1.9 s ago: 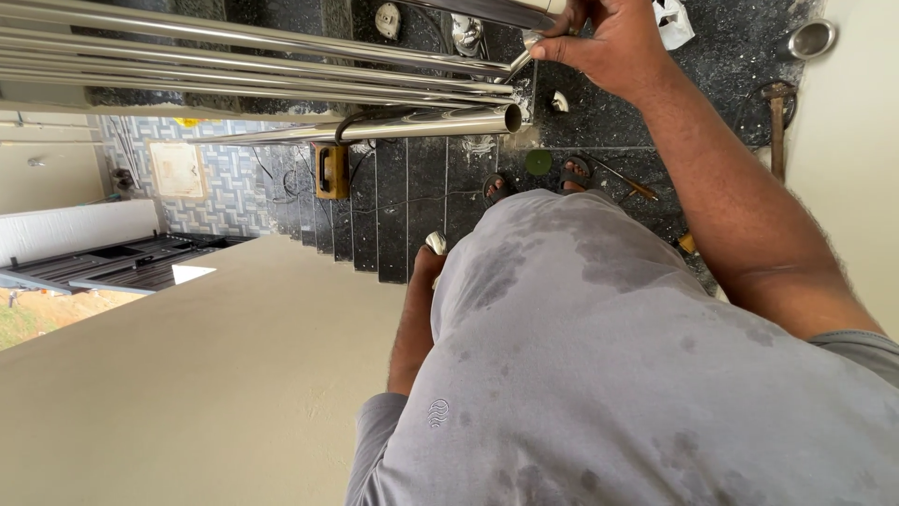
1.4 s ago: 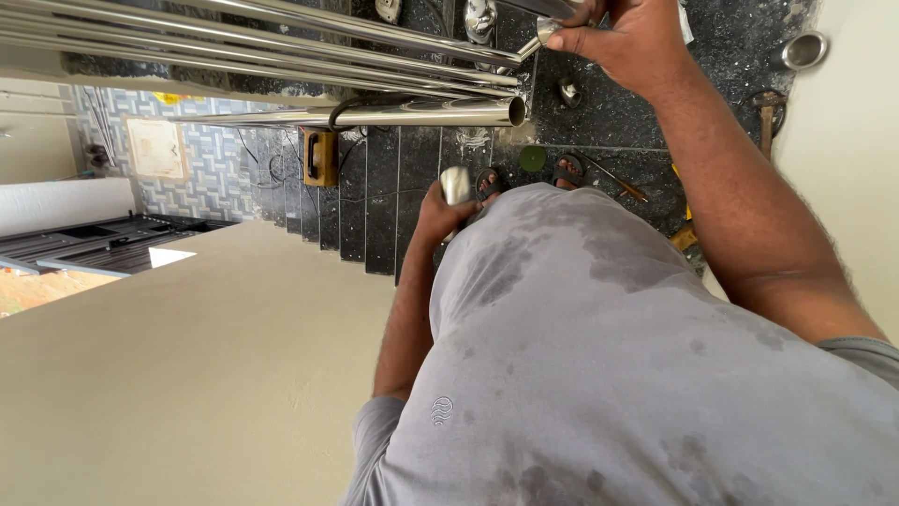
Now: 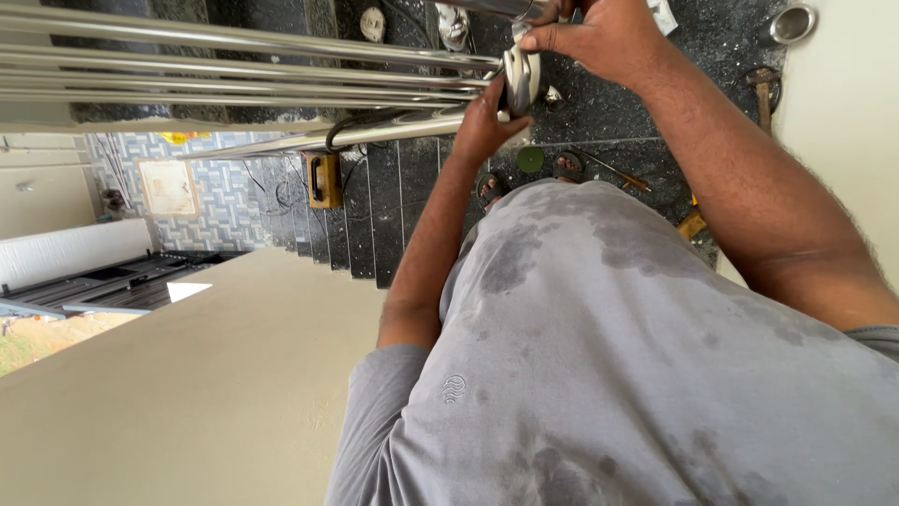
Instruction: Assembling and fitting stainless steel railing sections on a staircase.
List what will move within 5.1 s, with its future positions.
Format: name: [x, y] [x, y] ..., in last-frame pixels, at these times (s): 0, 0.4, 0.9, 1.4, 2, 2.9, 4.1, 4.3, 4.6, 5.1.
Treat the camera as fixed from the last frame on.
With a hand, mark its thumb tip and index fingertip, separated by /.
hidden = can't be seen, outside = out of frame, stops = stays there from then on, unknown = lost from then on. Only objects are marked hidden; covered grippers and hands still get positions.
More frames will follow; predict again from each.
curved steel pipe elbow: [535, 17] [537, 15] [539, 20] [585, 57] [553, 84] [549, 90] [540, 77] [537, 67] [529, 65] [524, 64]
curved steel pipe elbow: [518, 80] [533, 85] [532, 90] [505, 165] [485, 174] [509, 176] [540, 137] [540, 126] stops
left hand: [530, 118]/[513, 77] [520, 128]/[510, 83] [522, 134]/[514, 90] [503, 206]/[487, 171] [487, 210]/[469, 181] [506, 232]/[508, 181] [523, 171]/[532, 130] [523, 165]/[533, 125] [535, 169]/[530, 116] [532, 109]/[505, 87]
right hand: [527, 44]/[546, 35] [531, 46]/[545, 37] [533, 46]/[544, 35] [573, 71]/[590, 19] [522, 124]/[561, 59] [519, 127]/[556, 72] [526, 159]/[556, 60] [528, 153]/[564, 55] [533, 140]/[549, 55] [543, 135]/[544, 72]

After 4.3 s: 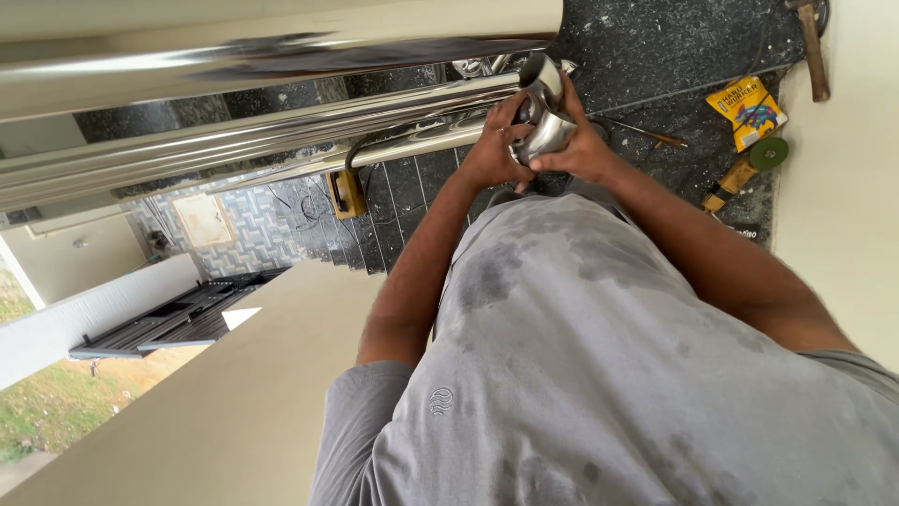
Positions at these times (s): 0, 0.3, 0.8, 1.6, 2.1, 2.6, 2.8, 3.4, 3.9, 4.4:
curved steel pipe elbow: [539, 82] [533, 79] [528, 79] [538, 92] [547, 102] [547, 102] [548, 101] [548, 101] [549, 96] [526, 118]
curved steel pipe elbow: [545, 138] [545, 132] [544, 138] [606, 152] [621, 195] [624, 111] [608, 52] [555, 48] [657, 47] [667, 135]
left hand: [531, 177]/[540, 138] [542, 180]/[536, 129] [537, 122]/[511, 101] [541, 134]/[523, 90] [542, 144]/[533, 95] [537, 149]/[531, 102] [537, 148]/[532, 101] [540, 147]/[535, 99] [534, 139]/[528, 96] [522, 147]/[512, 110]
right hand: [532, 165]/[565, 68] [536, 151]/[550, 69] [547, 147]/[547, 85] [613, 143]/[626, 108] [609, 198]/[616, 174] [625, 121]/[604, 98] [596, 71]/[595, 38] [530, 63]/[553, 34] [646, 46]/[647, 22] [668, 133]/[669, 125]

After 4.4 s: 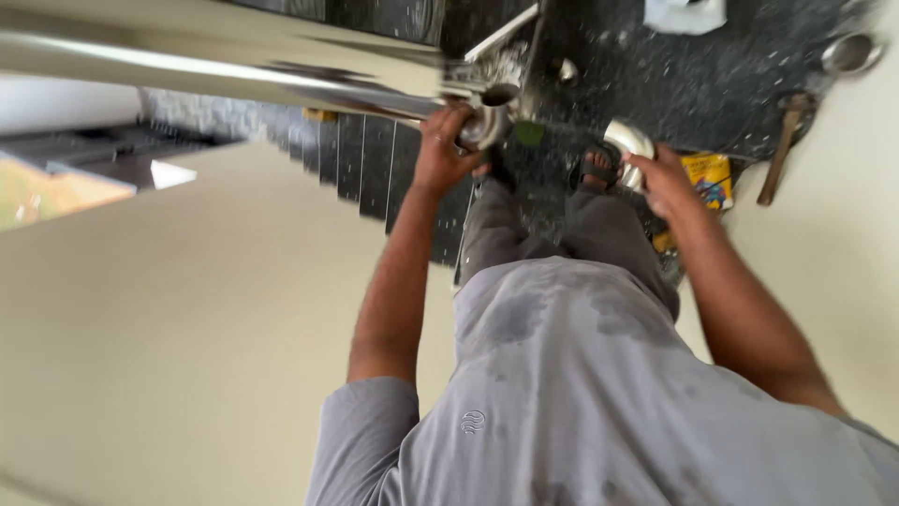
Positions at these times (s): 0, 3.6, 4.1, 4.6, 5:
curved steel pipe elbow: [486, 121] hidden hidden hidden [546, 50]
curved steel pipe elbow: [631, 148] [562, 41] stops
curved steel pipe elbow: [566, 70] [566, 70] [566, 70] [526, 104] [591, 109]
right hand: [630, 147]/[635, 136] [606, 142]/[626, 118] [582, 83]/[586, 60] [531, 82]/[538, 53] [640, 57]/[634, 45]

